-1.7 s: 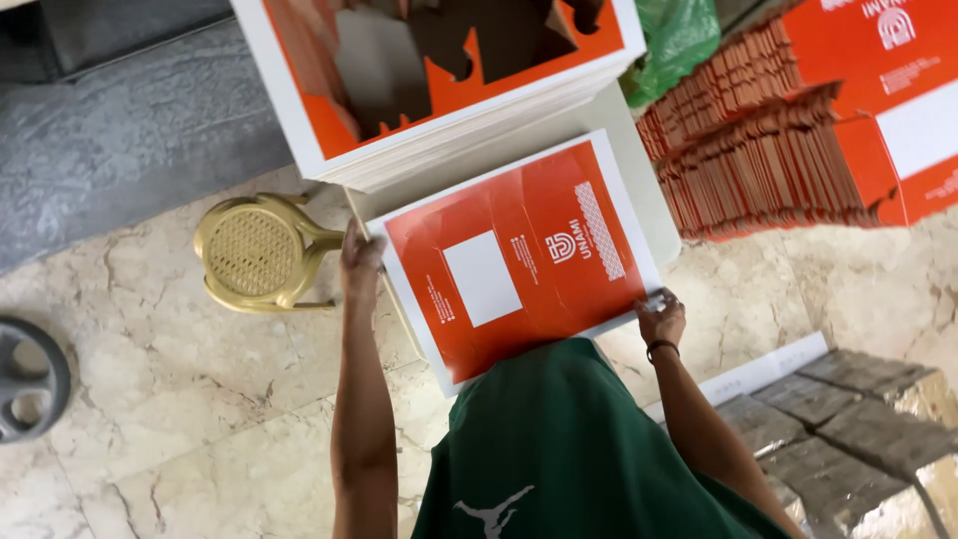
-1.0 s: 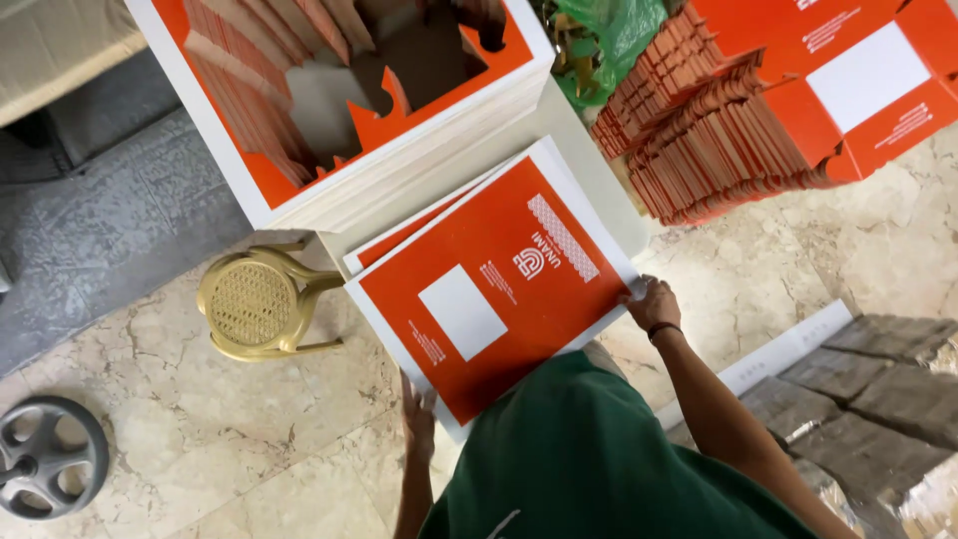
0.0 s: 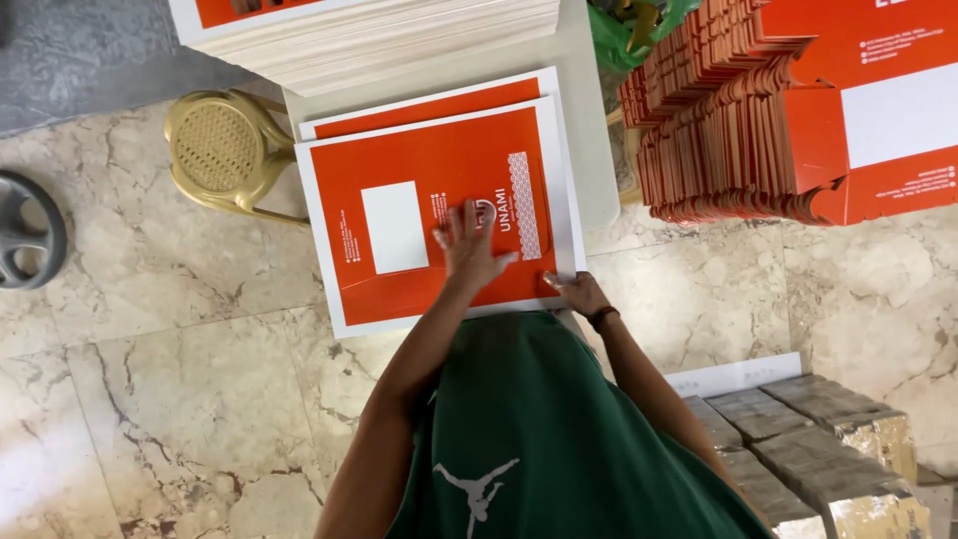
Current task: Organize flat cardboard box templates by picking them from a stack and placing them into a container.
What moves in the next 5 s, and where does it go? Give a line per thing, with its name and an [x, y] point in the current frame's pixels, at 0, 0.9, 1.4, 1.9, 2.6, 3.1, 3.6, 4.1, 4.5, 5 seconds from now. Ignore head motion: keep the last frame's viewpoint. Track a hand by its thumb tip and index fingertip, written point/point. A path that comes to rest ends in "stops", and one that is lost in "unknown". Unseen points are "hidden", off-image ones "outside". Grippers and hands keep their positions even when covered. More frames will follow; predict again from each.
orange die-cut box templates: [434, 217] [444, 216] [445, 207] [446, 207] [441, 201] [455, 203] [458, 203] [455, 208] [455, 207] [463, 216]
left hand: [509, 257]/[484, 203] [365, 254]/[328, 242] [373, 257]/[343, 220] [505, 221]/[521, 154] [482, 218]/[506, 178] [465, 280]/[499, 225] [471, 269]/[508, 228] [430, 266]/[468, 229] [390, 292]/[426, 240] [374, 278]/[425, 249]
right hand: [531, 277]/[549, 284] [573, 189]/[573, 202] [554, 147]/[565, 161] [528, 135]/[571, 156] [620, 194]/[618, 211] [488, 291]/[492, 284] [479, 292]/[480, 279] [481, 298]/[481, 290] [438, 293]/[439, 301] [402, 313]/[420, 328]

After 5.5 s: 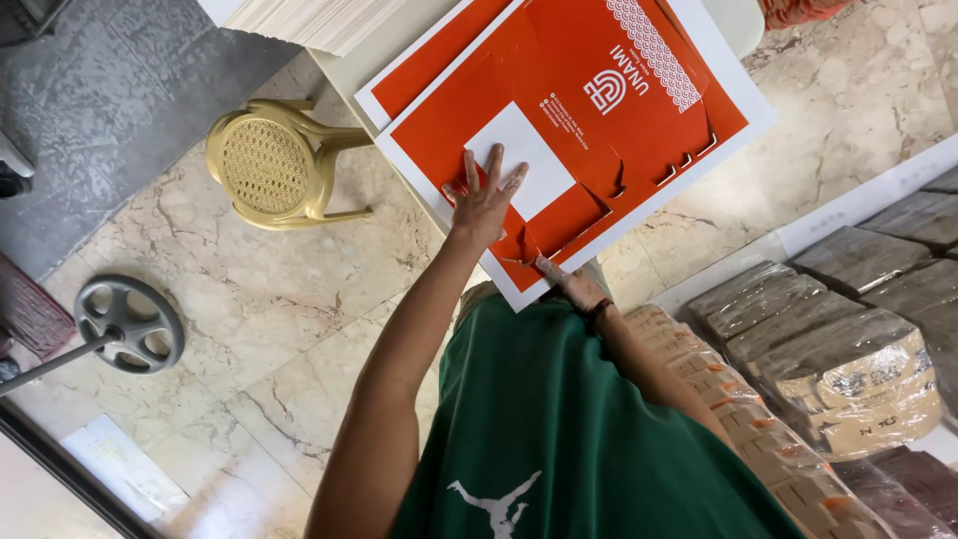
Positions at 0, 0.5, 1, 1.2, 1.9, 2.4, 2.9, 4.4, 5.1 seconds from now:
orange die-cut box templates: [564, 123] [567, 125] [581, 136] [578, 162] [542, 129] [543, 127] [538, 102] [558, 110] [553, 105]
left hand: [496, 231]/[523, 165] [512, 220]/[524, 164] [490, 103]/[465, 60] [515, 155]/[494, 124] [578, 232]/[580, 226] [636, 207]/[633, 179] [671, 131]/[676, 46] [561, 205]/[522, 160] [605, 162]/[592, 100]
right hand: [525, 262]/[537, 255] [534, 261]/[555, 230] [568, 229]/[568, 260] [584, 261]/[589, 275] [676, 7]/outside [695, 137]/[689, 152] [681, 92]/[717, 98] [639, 167]/[633, 184] [624, 171]/[629, 196]

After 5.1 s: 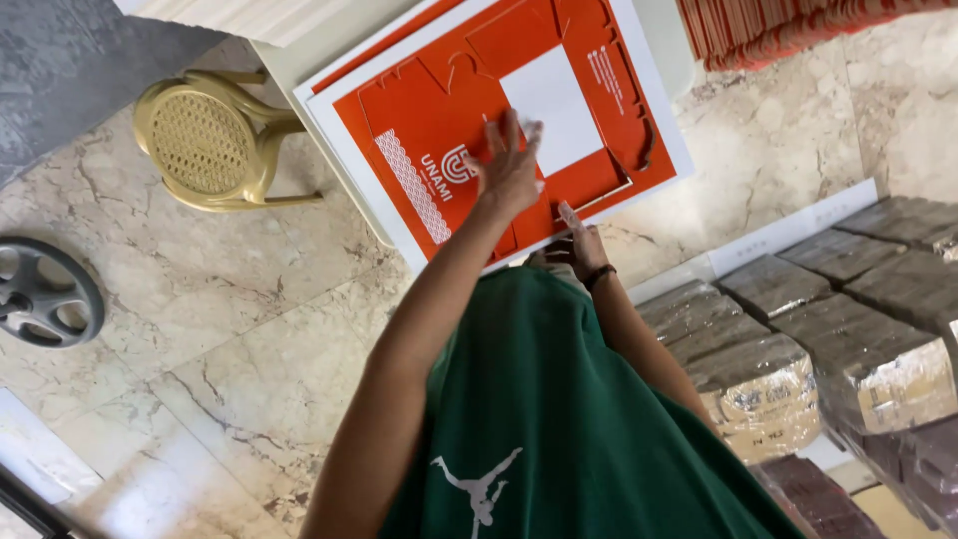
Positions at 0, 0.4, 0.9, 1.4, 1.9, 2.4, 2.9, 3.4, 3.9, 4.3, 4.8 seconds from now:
white and orange cardboard offcut frame: hidden hidden hidden hidden hidden hidden hidden hidden [515, 142] [506, 140] [434, 6]
left hand: [544, 196]/[538, 136] [535, 214]/[518, 139] [522, 202]/[524, 140] [521, 198]/[525, 141] [430, 215]/[379, 191] [428, 219]/[375, 205] [434, 231]/[389, 250] [430, 240]/[387, 263] [416, 243]/[386, 246] [418, 256]/[386, 259] [323, 221]/[270, 240]
right hand: [561, 206]/[567, 228] [547, 218]/[558, 221] [539, 191]/[558, 218] [562, 212]/[561, 225] [631, 161]/[640, 177] [625, 100]/[648, 85] [631, 98]/[656, 86] [634, 92]/[660, 64] [641, 87]/[663, 58] [648, 86]/[665, 52] outside

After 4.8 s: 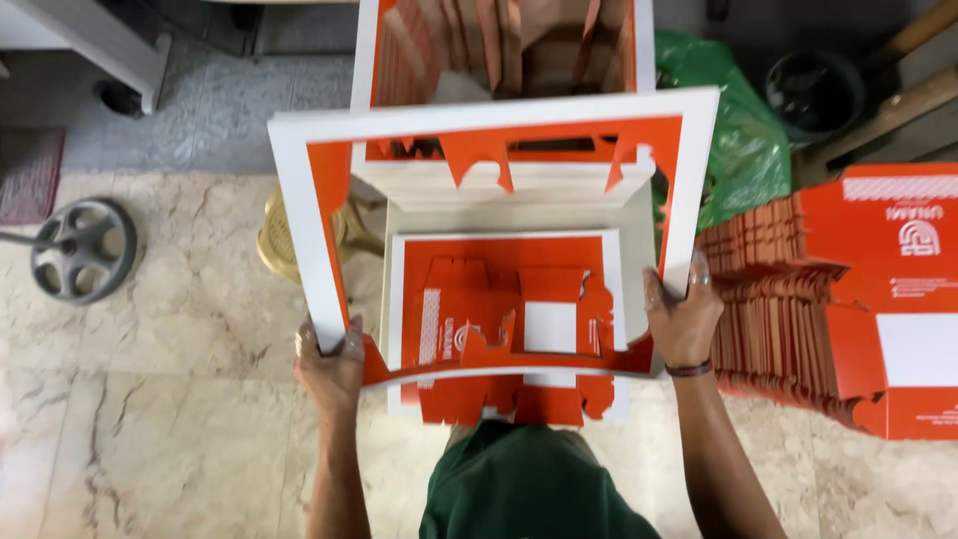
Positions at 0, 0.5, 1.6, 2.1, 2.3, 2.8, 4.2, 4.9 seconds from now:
orange die-cut box templates: [509, 332] [509, 332] [509, 332] [513, 335] [501, 346] [604, 367] outside hidden
white and orange cardboard offcut frame: [498, 244] [497, 23] [502, 109] stops
orange printed sheets with white border: hidden hidden hidden hidden [489, 293] [489, 293] [489, 293] [509, 320]
left hand: [358, 319]/[317, 311] [364, 80]/[325, 69] [392, 191]/[372, 175] [449, 346]/[414, 324] [411, 354]/[406, 334] [494, 319]/[504, 291] [846, 187]/[844, 172] [423, 313]/[403, 292]
right hand: [647, 269]/[683, 252] [644, 59]/[680, 43] [594, 198]/[614, 157] [584, 346]/[618, 322] [589, 344]/[612, 326] [689, 423]/[682, 435] outside [640, 393]/[651, 397]

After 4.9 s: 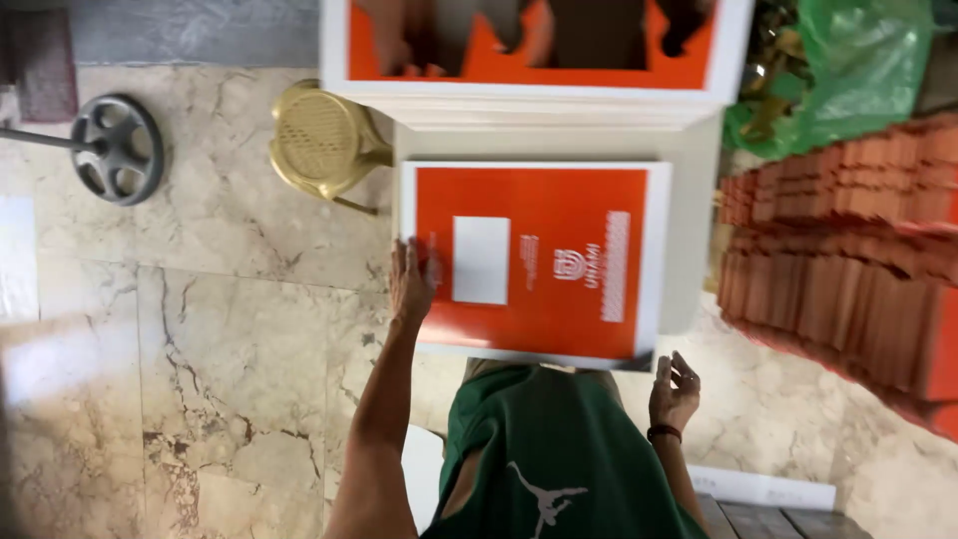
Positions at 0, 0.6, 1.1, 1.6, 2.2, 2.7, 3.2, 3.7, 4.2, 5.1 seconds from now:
orange printed sheets with white border: [531, 262] [537, 264] [536, 261] [536, 262] [537, 260] [533, 260] [526, 259] [521, 261] [516, 283] [510, 271]
left hand: [435, 258]/[414, 234] [437, 183]/[434, 159] [435, 185]/[431, 163] [437, 179]/[432, 163] [438, 178]/[432, 163] [431, 182]/[430, 165] [391, 207]/[402, 200] [407, 324]/[393, 286] [402, 347]/[391, 328] [595, 324]/[580, 258]
right hand: [664, 355]/[676, 358] [629, 354]/[646, 355] [636, 345]/[650, 348] [636, 346]/[650, 349] [640, 345]/[650, 347] [638, 345]/[652, 344] [628, 343]/[650, 342] [635, 340]/[655, 339] [606, 356]/[623, 361] [621, 361]/[625, 384]

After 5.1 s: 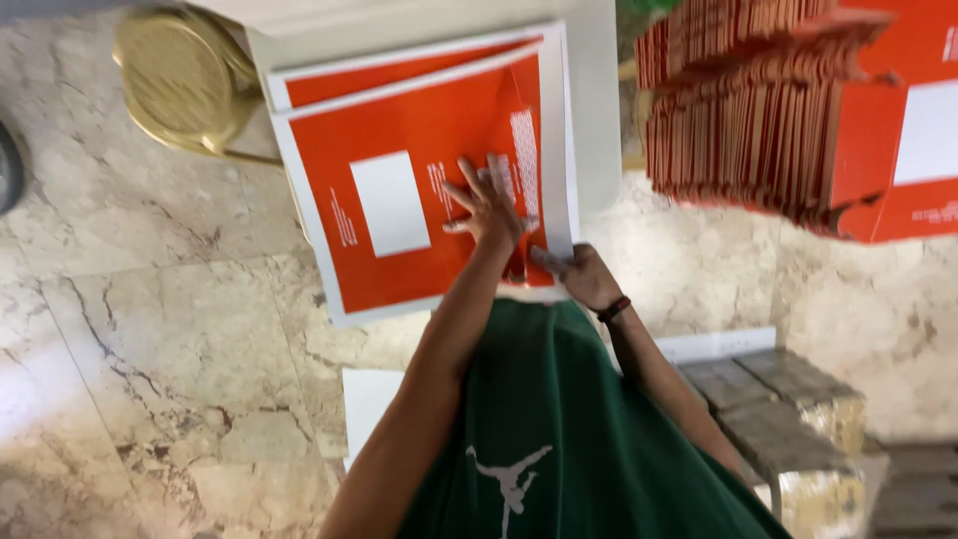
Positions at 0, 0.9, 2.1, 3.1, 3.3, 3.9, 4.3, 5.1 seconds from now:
orange printed sheets with white border: [427, 186] [431, 201] [441, 181] [448, 184] [459, 177] [463, 173] [461, 174] [469, 178]
left hand: [525, 222]/[492, 152] [485, 190]/[500, 157] [460, 251]/[499, 204] [376, 276]/[404, 219] [388, 280]/[416, 216] [392, 265]/[430, 212] [385, 255]/[424, 204] [390, 148]/[372, 96]
right hand: [550, 250]/[559, 272] [486, 116]/[513, 136] [485, 252]/[485, 254] [422, 279]/[440, 275] [416, 280]/[428, 276] [423, 294]/[440, 280] [414, 284]/[432, 271] [436, 271]/[440, 287]

